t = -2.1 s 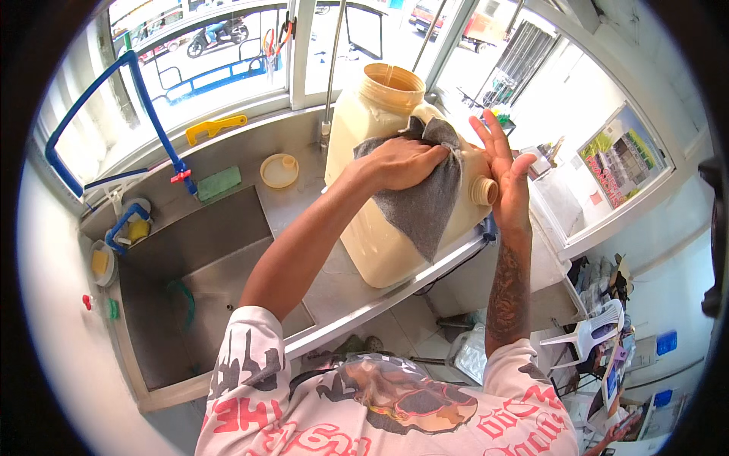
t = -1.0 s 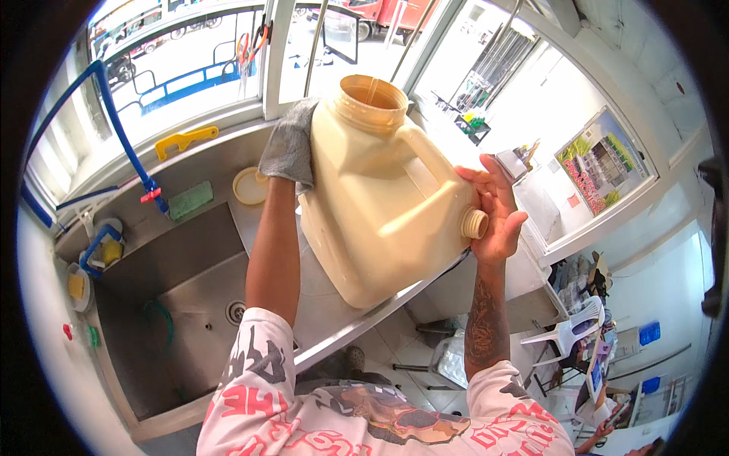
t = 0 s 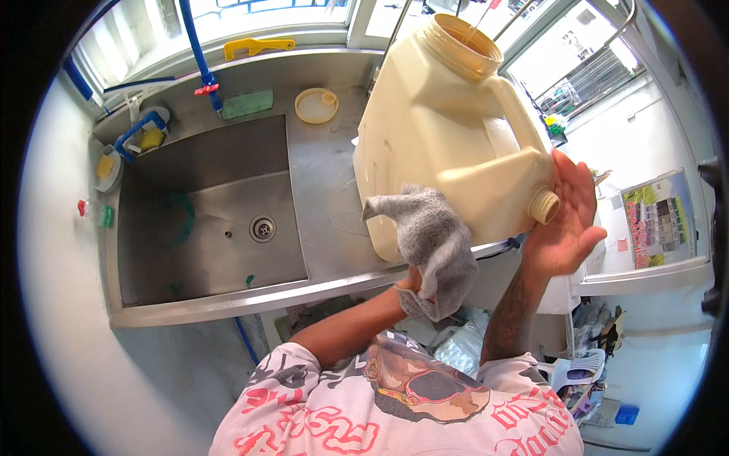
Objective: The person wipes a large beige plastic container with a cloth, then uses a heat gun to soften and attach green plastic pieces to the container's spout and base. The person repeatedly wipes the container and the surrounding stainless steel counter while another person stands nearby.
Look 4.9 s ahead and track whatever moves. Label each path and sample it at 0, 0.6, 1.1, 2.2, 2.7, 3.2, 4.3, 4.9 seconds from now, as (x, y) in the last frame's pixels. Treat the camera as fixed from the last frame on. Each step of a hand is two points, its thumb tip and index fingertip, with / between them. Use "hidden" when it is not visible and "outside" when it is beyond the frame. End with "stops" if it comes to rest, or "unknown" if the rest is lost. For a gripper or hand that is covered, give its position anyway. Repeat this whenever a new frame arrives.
large beige plastic container: (450, 148) (447, 149) (447, 149) (447, 149) (442, 177) (447, 169) (430, 142) (445, 163)
grey wiping cloth: (433, 245) (161, 285) (159, 311) (349, 164) (420, 167) (421, 168) (436, 184) (482, 191)
small beige screw cap: (328, 99) (318, 98) (312, 72) (553, 221) (529, 191) (547, 207) (534, 200) (537, 200)
left hand: (438, 263)/(435, 251) (154, 272)/(156, 260) (181, 294)/(164, 276) (392, 133)/(398, 103) (483, 134)/(487, 113) (472, 159)/(477, 136) (458, 199)/(463, 172) (528, 183)/(550, 152)
right hand: (605, 245)/(575, 167) (314, 97)/(312, 90) (307, 70)/(307, 64) (538, 237)/(557, 211) (520, 208)/(529, 195) (554, 218)/(575, 187) (513, 211)/(542, 187) (569, 237)/(586, 208)

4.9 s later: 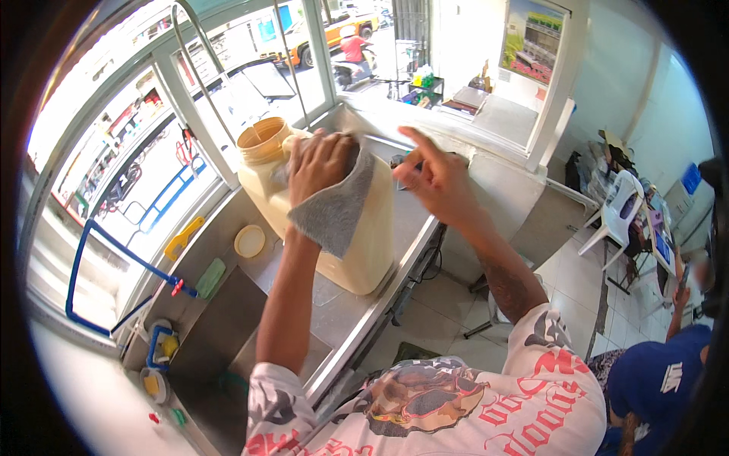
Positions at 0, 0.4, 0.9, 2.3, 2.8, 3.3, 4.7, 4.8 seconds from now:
grey wiping cloth: (336, 205) (336, 195) (349, 246) (289, 269) (329, 250) (374, 270) (308, 166) (295, 161)
left hand: (356, 169)/(345, 140) (368, 196)/(366, 171) (348, 235)/(327, 216) (289, 263)/(287, 245) (364, 247)/(325, 244) (379, 259)/(351, 269) (338, 186)/(263, 188) (340, 187)/(262, 190)
right hand: (397, 167)/(399, 135) (412, 142)/(394, 157) (428, 208)/(413, 228) (334, 157)/(333, 157) (331, 136)/(319, 137) (322, 146)/(305, 142) (312, 189)/(298, 192) (292, 178)/(280, 188)

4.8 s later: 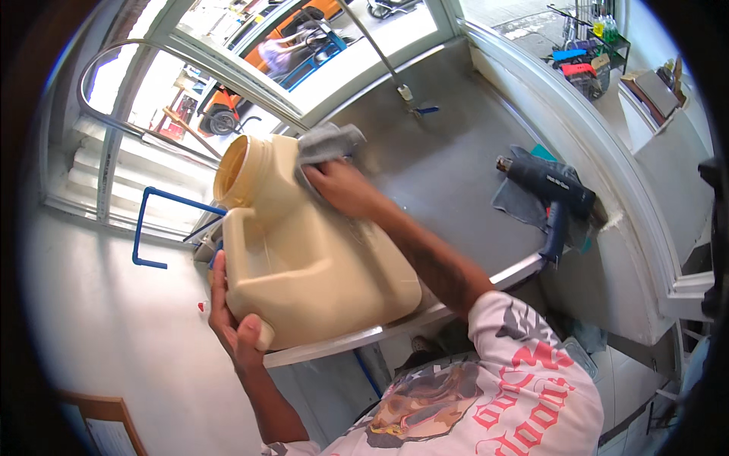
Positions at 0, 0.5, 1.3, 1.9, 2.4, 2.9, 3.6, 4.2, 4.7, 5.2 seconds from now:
large beige plastic container: (313, 251) (308, 243) (273, 258) (293, 229) (221, 276) (185, 321) (296, 265) (286, 233) (322, 243) (331, 228)
grey wiping cloth: (330, 145) (326, 160) (319, 194) (331, 107) (403, 349) (235, 301) (322, 217) (325, 247) (454, 366) (309, 264)
left hand: (249, 319)/(218, 255) (252, 314)/(225, 260) (288, 310)/(244, 241) (301, 309)/(238, 240) (289, 336)/(243, 255) (189, 324)/(196, 273) (276, 239)/(316, 219) (329, 315)/(303, 286) (420, 381)/(424, 373) (209, 308)/(212, 267)
right hand: (309, 180)/(307, 177) (328, 170)/(319, 179) (312, 236)/(300, 227) (306, 112)/(298, 125) (394, 378)/(382, 339) (176, 397)/(177, 355) (304, 307)/(312, 247) (304, 320)/(294, 265) (429, 334)/(402, 328) (301, 335)/(285, 281)

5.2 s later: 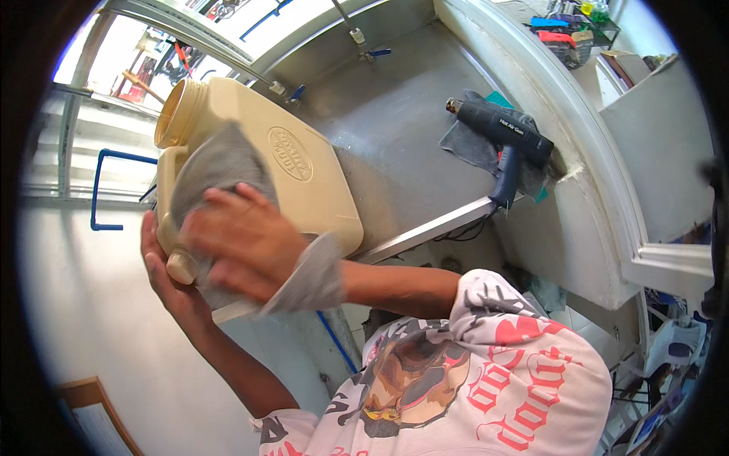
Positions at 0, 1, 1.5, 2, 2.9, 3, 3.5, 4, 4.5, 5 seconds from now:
large beige plastic container: (268, 171) (247, 181) (247, 181) (241, 154) (251, 183) stops
grey wiping cloth: (239, 205) (320, 153) (258, 116) (265, 188) (424, 178) (426, 172) (453, 163) stops
dark blue heat gun: (505, 131) (505, 131) (505, 131) (505, 131) (505, 131) (505, 131) (503, 135) (547, 200) (579, 266) (578, 258)
dark grey towel: (473, 142) (473, 142) (473, 142) (473, 142) (473, 142) (473, 142) (473, 142) (475, 138) (468, 173) (471, 197)
left hand: (144, 255)/(150, 216) (191, 257)/(162, 217) (201, 244)/(167, 208) (214, 243)/(168, 207) (323, 328)/(326, 325) (342, 326)/(346, 322) (477, 215)/(473, 213) (500, 181)/(503, 170) (442, 168)/(426, 173) (492, 173)/(495, 157)
right hand: (225, 275)/(208, 219) (281, 131)/(283, 114) (208, 106)/(209, 75) (245, 187)/(240, 143) (435, 187)/(425, 176) (440, 170)/(438, 161) (491, 164)/(515, 166) (521, 227)/(533, 218) (551, 291)/(555, 271) (551, 284)/(557, 268)

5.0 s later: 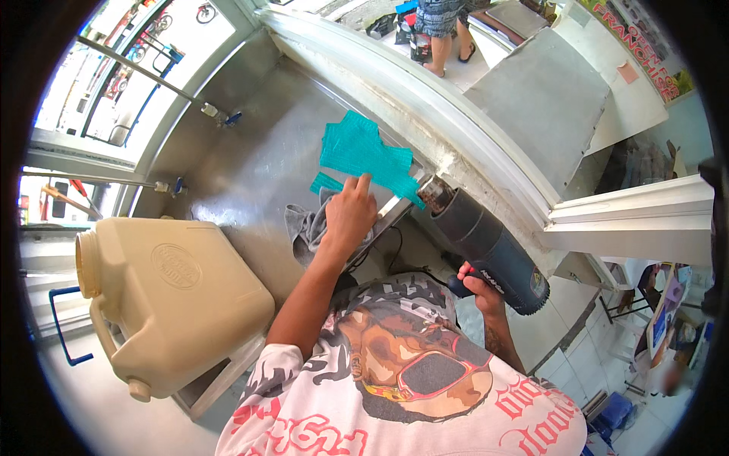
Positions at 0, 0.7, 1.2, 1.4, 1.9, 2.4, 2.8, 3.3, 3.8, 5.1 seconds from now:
dark blue heat gun: (487, 245) (492, 228) (495, 234) (494, 246) (483, 324) (472, 320) (477, 279) (440, 249) (236, 370) (140, 313)
green plastic seal sleeve: hidden hidden hidden hidden hidden (355, 140) (351, 131) (330, 292) (222, 396) (153, 373)
left hand: (370, 197)/(368, 179) (369, 166)/(373, 145) (370, 163)/(364, 146) (365, 155)/(361, 137) (374, 161)/(367, 149) (363, 146)/(356, 149) (359, 128)/(359, 126) (322, 287)/(331, 279) (219, 399)/(210, 385) (144, 389)/(147, 382)
right hand: (466, 282)/(468, 263) (469, 264)/(469, 247) (471, 267)/(473, 250) (470, 277)/(472, 264) (451, 343)/(460, 328) (445, 336)/(456, 325) (453, 305)/(463, 290) (421, 280)/(426, 263) (258, 412)/(247, 368) (160, 364)/(160, 352)

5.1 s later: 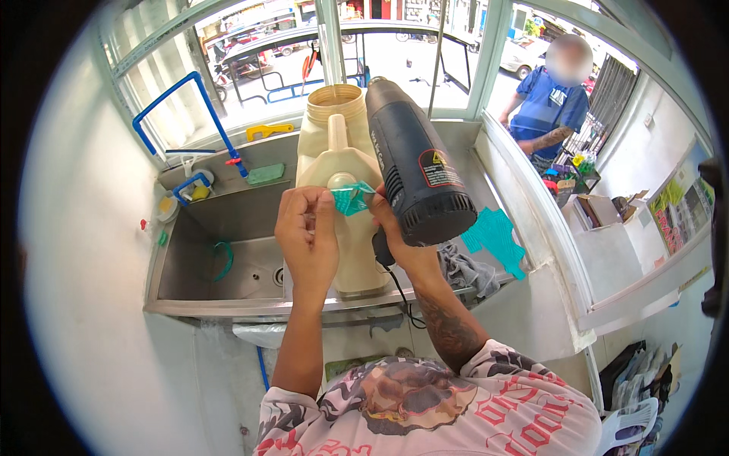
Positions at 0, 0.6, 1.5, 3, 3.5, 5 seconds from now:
dark blue heat gun: (412, 165) (403, 164) (481, 215) (473, 202) (488, 168) (418, 329)
green plastic seal sleeve: (352, 198) (351, 189) (353, 201) (329, 194) (339, 186) (360, 183)
left hand: (325, 194)/(328, 196) (345, 208)/(336, 175) (351, 213)/(354, 171) (337, 208)/(319, 173) (345, 205)/(329, 171) (269, 225)/(264, 216)
right hand: (367, 201)/(377, 197) (358, 202)/(376, 186) (453, 248)/(454, 229) (477, 236)/(477, 213) (497, 197)/(497, 188) (449, 342)/(465, 299)

